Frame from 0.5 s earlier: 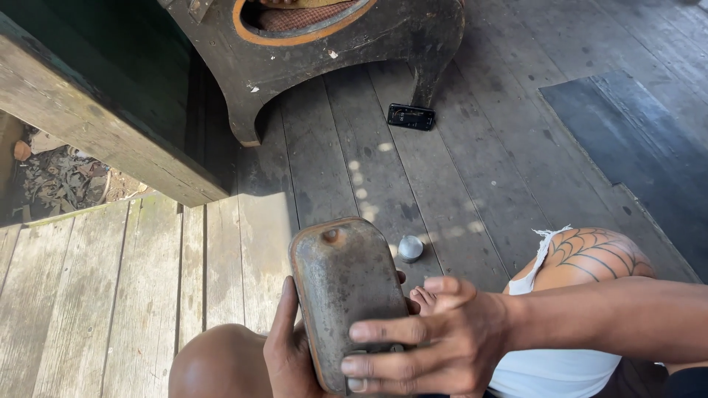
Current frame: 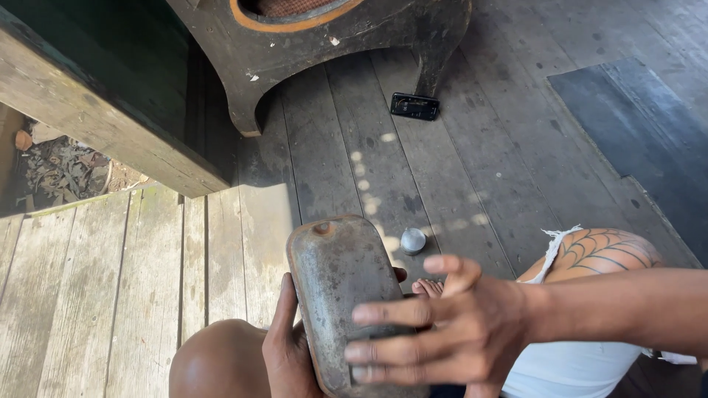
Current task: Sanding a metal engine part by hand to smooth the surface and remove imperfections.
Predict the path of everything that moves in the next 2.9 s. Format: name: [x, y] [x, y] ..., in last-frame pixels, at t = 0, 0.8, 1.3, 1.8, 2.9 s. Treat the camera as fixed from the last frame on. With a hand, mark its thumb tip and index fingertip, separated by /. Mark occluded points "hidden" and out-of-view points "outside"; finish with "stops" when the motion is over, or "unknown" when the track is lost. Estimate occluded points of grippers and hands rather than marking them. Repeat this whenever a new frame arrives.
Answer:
rusty metal engine muffler: [350, 303] [364, 254] [377, 239] [381, 267] [386, 259]
small dark sandpaper piece: hidden [367, 222] [398, 217] [371, 262] [385, 229]
left hand: [283, 289]/[337, 265] [312, 230]/[361, 211] [341, 210]/[411, 196] [344, 240]/[395, 232] [341, 230]/[388, 226]
right hand: outside/[359, 356] [436, 312]/[362, 257] [443, 299]/[390, 251] [419, 295]/[367, 273] [432, 303]/[384, 257]

